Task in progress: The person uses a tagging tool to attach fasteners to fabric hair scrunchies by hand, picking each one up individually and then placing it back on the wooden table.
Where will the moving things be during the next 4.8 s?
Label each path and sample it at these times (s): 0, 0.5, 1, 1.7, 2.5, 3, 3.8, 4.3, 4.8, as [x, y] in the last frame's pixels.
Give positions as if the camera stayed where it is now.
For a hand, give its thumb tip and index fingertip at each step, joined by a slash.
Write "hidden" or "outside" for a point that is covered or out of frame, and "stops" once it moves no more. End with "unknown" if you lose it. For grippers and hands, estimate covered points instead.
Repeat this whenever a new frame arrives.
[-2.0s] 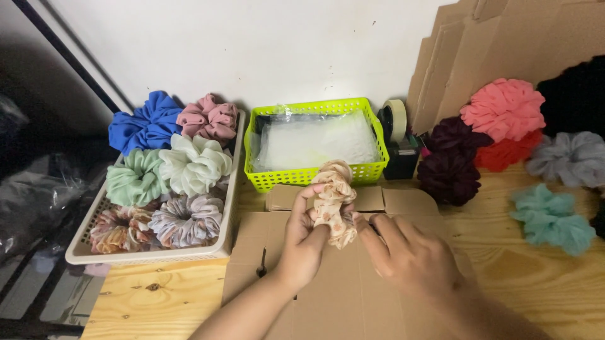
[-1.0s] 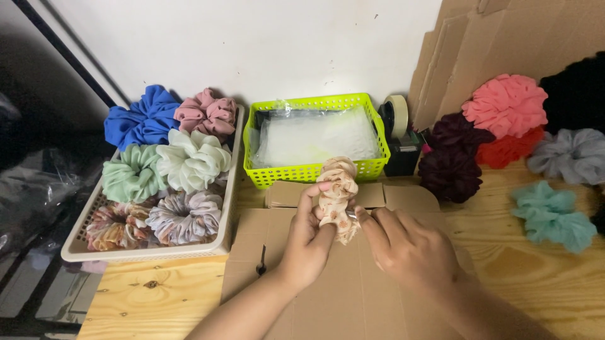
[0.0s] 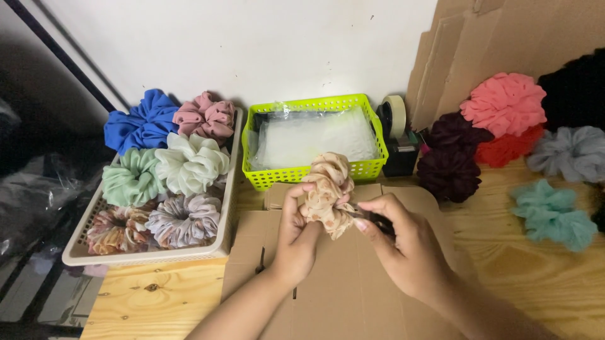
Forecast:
beige patterned scrunchie: [329, 195] [328, 193] [345, 201] [320, 203] [326, 184] [328, 187] [334, 196] [328, 194] [329, 193]
black thread snips: [371, 218] [380, 214] [375, 220] [356, 247] [353, 214] [348, 219] [366, 250] [367, 245] [376, 233]
left hand: [325, 216]/[315, 190] [328, 218]/[314, 187] [341, 228]/[334, 200] [302, 181]/[320, 179] [340, 222]/[328, 164] [339, 226]/[330, 170] [328, 209]/[327, 168] [324, 197]/[322, 164] [344, 221]/[322, 164]
right hand: [362, 223]/[360, 208] [376, 222]/[366, 200] [351, 219]/[352, 218] [348, 247]/[343, 249] [343, 223]/[349, 202] [363, 220]/[345, 214] [345, 227]/[347, 226] [347, 223]/[343, 227] [358, 215]/[356, 220]

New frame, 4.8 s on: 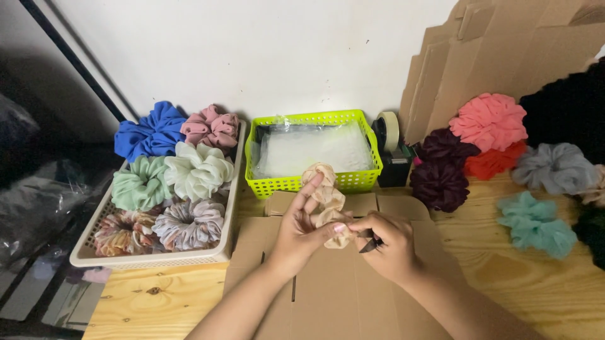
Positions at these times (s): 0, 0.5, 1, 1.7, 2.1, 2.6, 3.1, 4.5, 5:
beige patterned scrunchie: [327, 203] [324, 196] [327, 197] [330, 206] [330, 203] [338, 211] [330, 206] [342, 242] [343, 244]
black thread snips: [372, 242] [355, 228] [362, 224] [361, 253] [354, 222] [365, 227] [365, 252] [366, 221] [369, 221]
left hand: [341, 230]/[320, 176] [340, 230]/[319, 173] [342, 229]/[326, 178] [340, 223]/[335, 189] [342, 226]/[340, 191] [346, 238]/[344, 203] [335, 238]/[323, 174] [330, 238]/[339, 185] [332, 240]/[344, 188]
right hand: [354, 225]/[353, 229] [344, 234]/[351, 214] [349, 230]/[358, 211] [348, 233]/[343, 231] [346, 224]/[347, 208] [347, 229]/[356, 210] [354, 233]/[347, 235] [360, 227]/[364, 211] [358, 229]/[364, 210]

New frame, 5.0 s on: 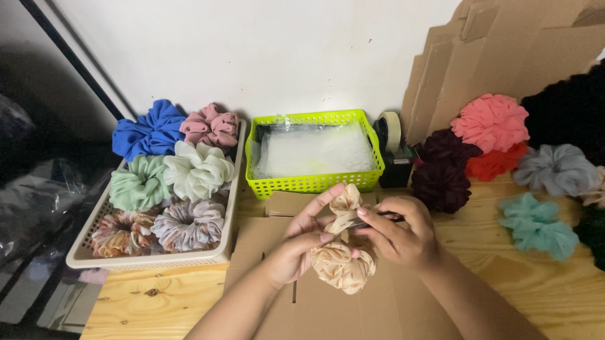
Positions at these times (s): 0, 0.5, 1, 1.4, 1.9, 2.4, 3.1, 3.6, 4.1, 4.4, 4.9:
beige patterned scrunchie: [343, 243] [343, 245] [344, 246] [345, 243] [344, 228] [338, 218] [341, 213] [347, 217] [344, 219] [332, 215] [327, 209]
black thread snips: [369, 220] [365, 224] [366, 223] [370, 224] [373, 220] [362, 216] [365, 215] [378, 233] [377, 237] [368, 257] [365, 250]
left hand: [332, 239]/[344, 187] [331, 242]/[344, 189] [332, 241]/[344, 189] [332, 242]/[341, 186] [332, 232]/[335, 184] [333, 226]/[330, 181] [349, 238]/[336, 183] [350, 244]/[344, 185] [343, 233]/[353, 200] [327, 216]/[329, 183] [339, 229]/[310, 175]
right hand: [358, 228]/[364, 209] [360, 231]/[365, 211] [358, 229]/[364, 207] [365, 230]/[372, 207] [370, 227]/[373, 200] [357, 223]/[360, 200] [364, 215]/[361, 204] [361, 222]/[363, 209] [365, 218]/[359, 215] [353, 233]/[348, 233] [340, 240]/[339, 233]

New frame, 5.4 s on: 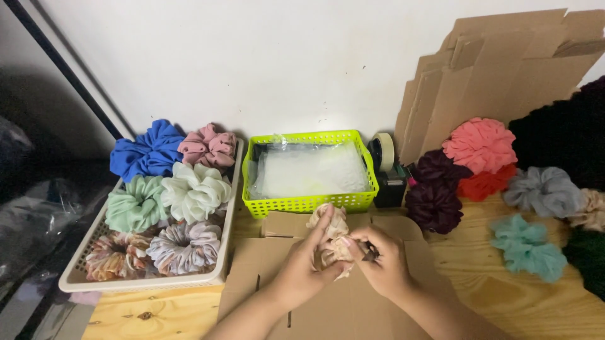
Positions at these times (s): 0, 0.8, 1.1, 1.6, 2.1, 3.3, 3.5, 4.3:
beige patterned scrunchie: [332, 241] [319, 228] [322, 228] [327, 210] [327, 219] [321, 217] [331, 225] [321, 219]
black thread snips: [367, 252] [343, 250] [348, 246] [353, 233] [361, 253] [349, 234] [355, 238] [350, 235]
left hand: [347, 266]/[331, 206] [333, 245]/[304, 193] [338, 249]/[310, 195] [338, 246]/[328, 184] [323, 247]/[318, 183] [333, 246]/[320, 186] [336, 258]/[336, 200] [335, 235]/[316, 185]
right hand: [347, 241]/[350, 242] [342, 256]/[341, 239] [346, 247]/[345, 238] [339, 240]/[342, 217] [344, 234]/[341, 241] [338, 239]/[342, 226] [349, 231]/[347, 228] [342, 241]/[345, 223]

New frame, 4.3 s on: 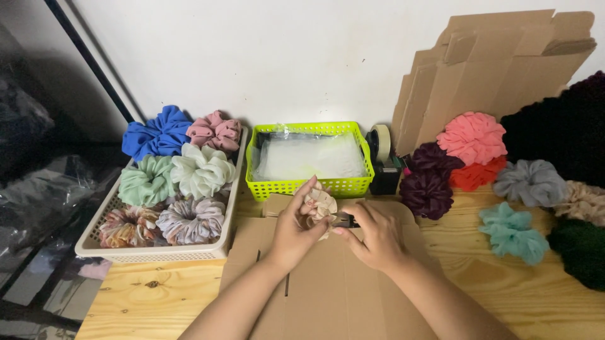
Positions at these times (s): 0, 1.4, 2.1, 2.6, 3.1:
beige patterned scrunchie: [319, 206] [326, 210] [326, 207] [309, 198] [334, 217]
black thread snips: [346, 221] [348, 237] [354, 221] [350, 241] [348, 231]
left hand: [331, 221]/[315, 174] [334, 225]/[329, 185] [341, 233]/[342, 185] [298, 196]/[312, 179] [332, 229]/[332, 188]
right hand: [338, 226]/[342, 210] [338, 233]/[335, 226] [331, 233]/[344, 203] [338, 223]/[342, 228] [349, 225]/[341, 215]

